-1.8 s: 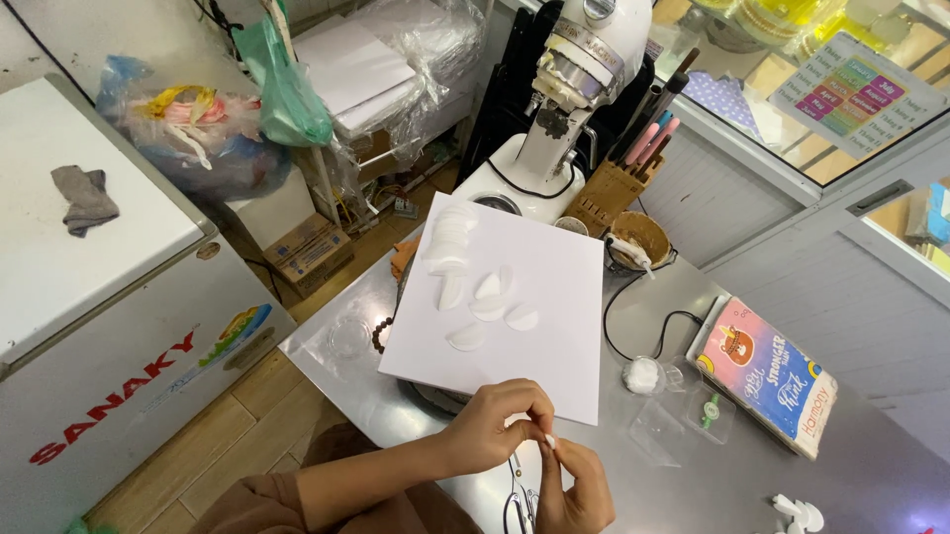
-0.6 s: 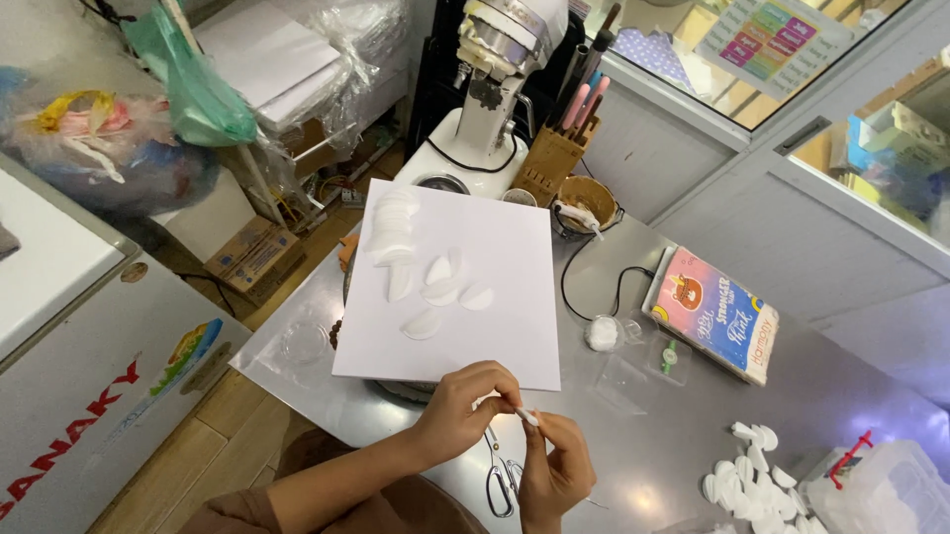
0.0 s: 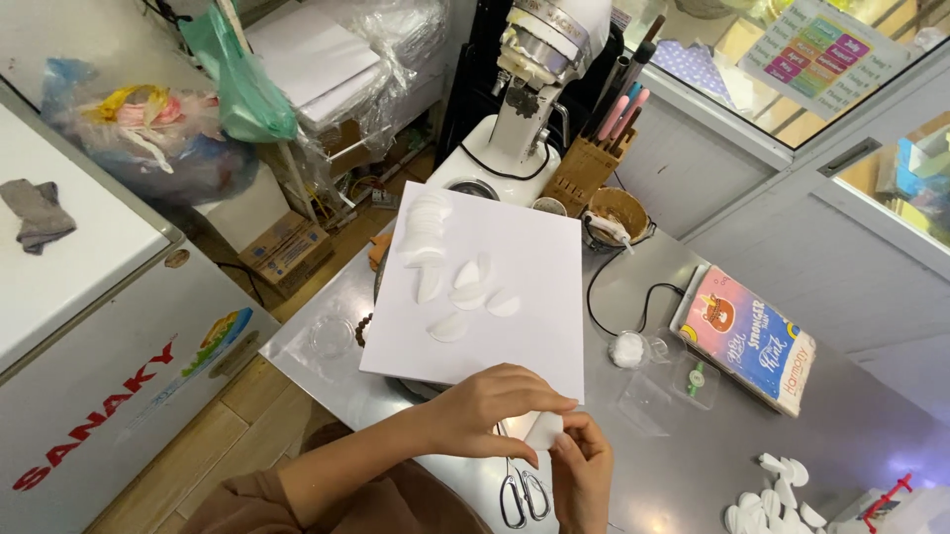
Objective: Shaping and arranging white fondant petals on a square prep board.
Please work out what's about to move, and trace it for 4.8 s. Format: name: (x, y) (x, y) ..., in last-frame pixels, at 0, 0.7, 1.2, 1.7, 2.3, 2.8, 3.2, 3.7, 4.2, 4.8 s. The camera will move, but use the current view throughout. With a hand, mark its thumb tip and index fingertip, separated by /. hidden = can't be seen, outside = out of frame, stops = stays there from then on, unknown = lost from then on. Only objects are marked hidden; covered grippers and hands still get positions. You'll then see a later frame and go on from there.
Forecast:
white fondant petal: (543, 432) (474, 415) (454, 362) (418, 298) (419, 294) stops
white fondant petal: (503, 304) (503, 304) (503, 304) (503, 304) (503, 304) (517, 376) (529, 403) (536, 401) (539, 402) (550, 394)
left hand: (534, 462)/(567, 405) (458, 448)/(476, 399) (451, 361)/(467, 343) (430, 305)/(431, 289) (463, 294)/(473, 280) (504, 362)/(499, 352) (512, 393)/(501, 381) (524, 389)/(530, 366) (519, 384)/(519, 382) (500, 336)/(500, 332)
right hand: (555, 430)/(552, 421) (488, 419)/(504, 400) (497, 406)/(508, 396) (521, 406)/(527, 406) (523, 404)/(530, 402) (539, 408)/(554, 390) (542, 408)/(542, 404) (556, 406)/(547, 393) (550, 404)/(548, 395) (559, 403)/(557, 396)

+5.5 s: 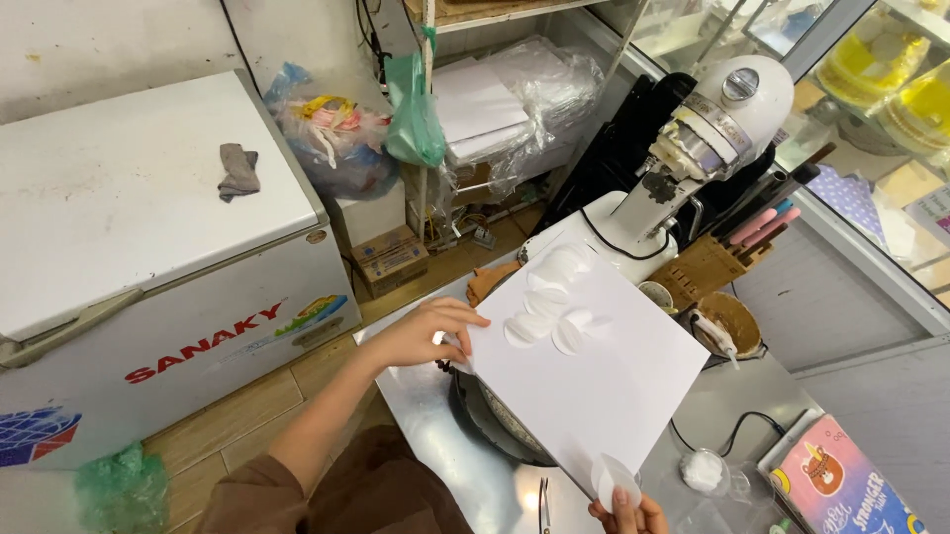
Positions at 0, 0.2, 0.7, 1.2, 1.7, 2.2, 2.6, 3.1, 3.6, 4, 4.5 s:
white fondant petal: (613, 482) (616, 489) (613, 493) (609, 487) (605, 494) (600, 528) (614, 525) (612, 531) (612, 532) (589, 452) (579, 445)
left hand: (461, 359)/(461, 351) (497, 361)/(495, 349) (571, 357)/(574, 332) (603, 468)/(607, 464) (603, 473)/(602, 470) (588, 496)/(593, 508) outside outside/(610, 519) outside/(606, 515) (565, 460)/(578, 435) (558, 448)/(575, 426)
right hand: (622, 488)/(630, 489) (625, 493)/(631, 493) (621, 505)/(623, 501) (616, 490)/(615, 479) (630, 529)/(616, 491) (633, 531)/(607, 532) (624, 533)/(639, 529) outside/(635, 533) outside outside outside

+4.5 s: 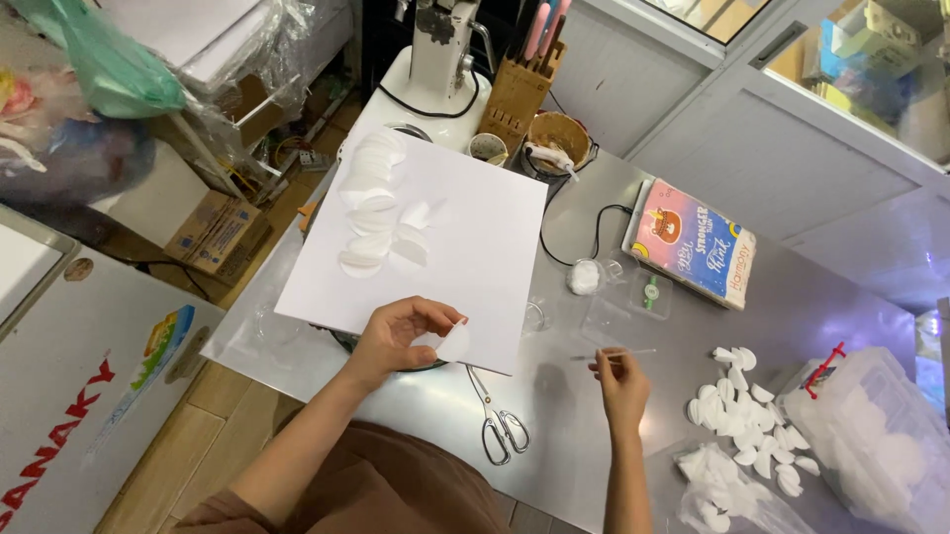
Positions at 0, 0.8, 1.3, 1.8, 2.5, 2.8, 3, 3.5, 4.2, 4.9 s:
thin white paintbrush: (613, 355) (629, 395) (591, 403) (592, 400) (591, 321) (582, 403) (582, 396) (566, 400) (556, 359) (556, 352)
white fondant petal: (453, 343) (500, 363) (516, 383) (506, 362) hidden hidden hidden hidden (531, 369) (528, 360)
left hand: (436, 356)/(446, 325) (481, 360)/(500, 347) (493, 381)/(514, 366) (488, 372)/(500, 350) (450, 374)/(477, 297) (473, 380)/(519, 316) (475, 393)/(522, 324) (474, 388)/(517, 318) (457, 348)/(462, 304) (416, 266)/(405, 262)
right hand: (597, 355)/(599, 354) (639, 397)/(632, 393) (596, 402)/(598, 394) (574, 388)/(583, 378) (581, 318)/(578, 316) (568, 391)/(562, 379) (558, 378)/(553, 370) (553, 391)/(545, 388) (540, 377)/(540, 372) (537, 370)/(540, 367)

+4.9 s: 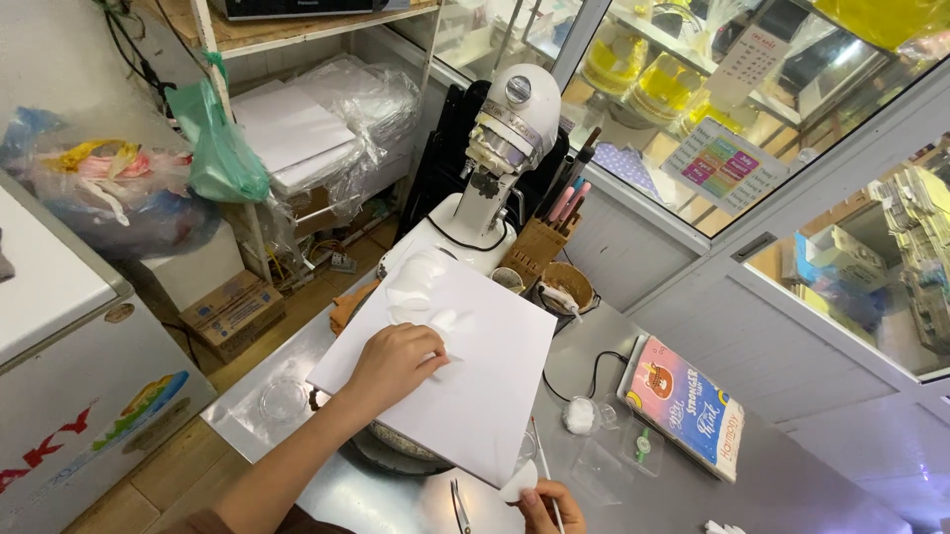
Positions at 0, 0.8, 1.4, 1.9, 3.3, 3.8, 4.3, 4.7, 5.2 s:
thin white paintbrush: (548, 478) (549, 482) (550, 483) (548, 483) hidden hidden hidden (529, 473) (542, 474)
white fondant petal: (520, 482) (508, 446) (512, 445) (502, 452) hidden hidden hidden hidden hidden
white fondant petal: hidden hidden hidden hidden hidden (401, 340) (447, 402) (479, 471) (503, 465)
left hand: (444, 361)/(435, 355) (498, 437)/(478, 444) (505, 452)/(488, 451) (503, 443)/(505, 420) (391, 351)/(388, 342) (391, 348)/(387, 340) (439, 402)/(431, 392) (468, 454)/(473, 424) (450, 368)/(445, 362)
right hand: (527, 494)/(530, 492) (515, 466)/(520, 458) (517, 462)/(521, 457) (509, 469)/(517, 464) unknown

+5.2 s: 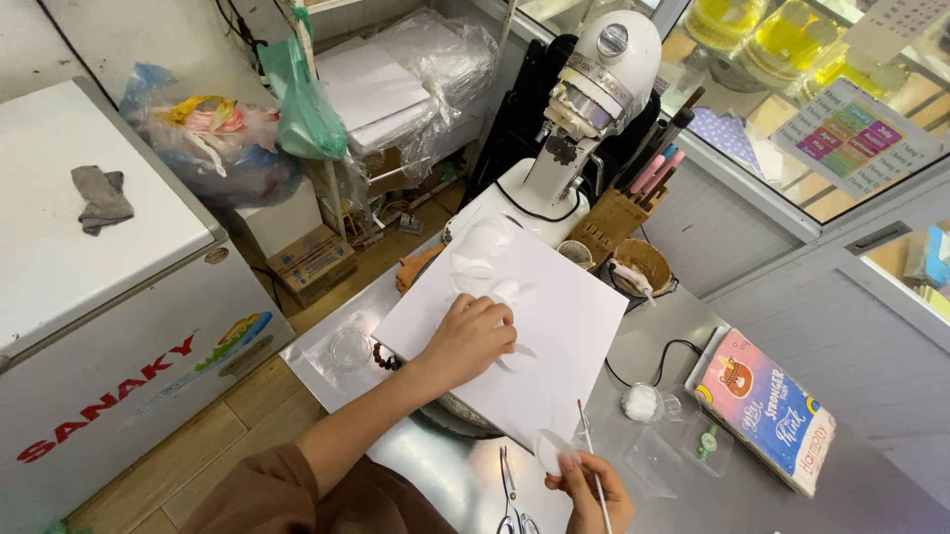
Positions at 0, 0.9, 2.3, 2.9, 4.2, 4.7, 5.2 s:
thin white paintbrush: (595, 469) (591, 467) (599, 475) (626, 495) (595, 427) (613, 520) (622, 515)
white fondant petal: (554, 452) (544, 436) (568, 466) (580, 476) (524, 415) (565, 460) (568, 469)
narrow white fondant petal: hidden (536, 402) (498, 359) stops
left hand: (509, 349)/(504, 342) (522, 392)/(524, 386) (559, 448)/(572, 443) (561, 508)/(570, 484) (500, 406)/(529, 400) (543, 443)/(569, 444) (547, 448)/(574, 454)
right hand: (565, 456)/(567, 455) (559, 441)/(561, 434) (597, 479)/(577, 467) (592, 493)/(607, 480) (592, 410)/(597, 420) outside outside/(634, 517)

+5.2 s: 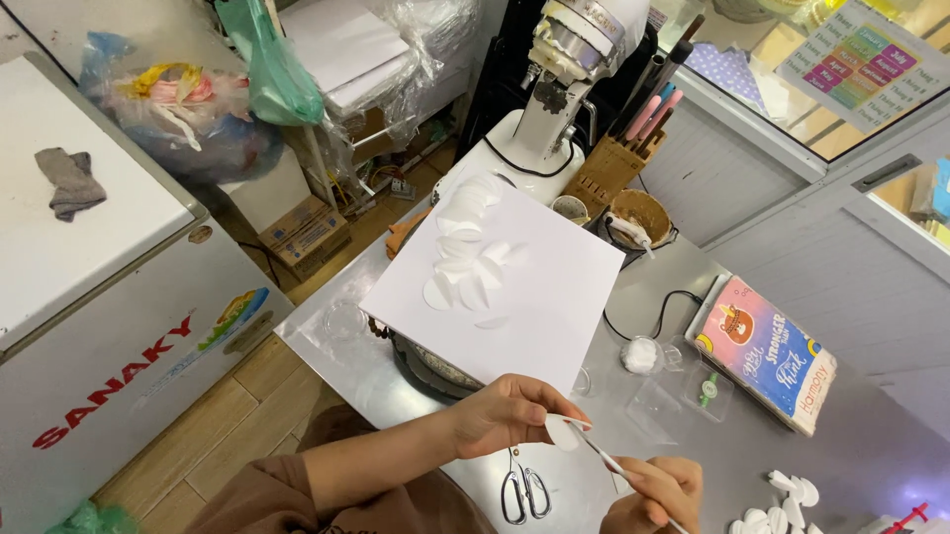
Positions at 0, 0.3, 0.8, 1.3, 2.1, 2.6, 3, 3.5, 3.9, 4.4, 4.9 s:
thin white paintbrush: (620, 472) (628, 482) (594, 389) (647, 473) (677, 492) (603, 437) (606, 437) (592, 437) stops
white fondant petal: (564, 430) (571, 422) (551, 395) (545, 412) (559, 418) (571, 442) (574, 418) (555, 399) stops
narrow white fondant petal: (491, 322) (491, 322) (491, 322) (491, 322) (491, 322) (491, 322) (511, 346) (542, 383) (547, 390) stops
left hand: (543, 412)/(571, 414) (549, 416)/(572, 402) (532, 417)/(565, 345) (538, 431)/(588, 360) (538, 433)/(595, 375) (541, 460)/(580, 392) (496, 326)/(487, 324) (539, 385)/(537, 375) (540, 390)/(533, 387) stops
right hand: (651, 518)/(633, 473) (623, 467)/(620, 458) (587, 376)/(590, 382) (650, 464)/(625, 445) (659, 479)/(627, 453) (583, 451)/(582, 447) (587, 428)/(585, 422) (571, 409)/(562, 405) (556, 409)/(557, 404) stops

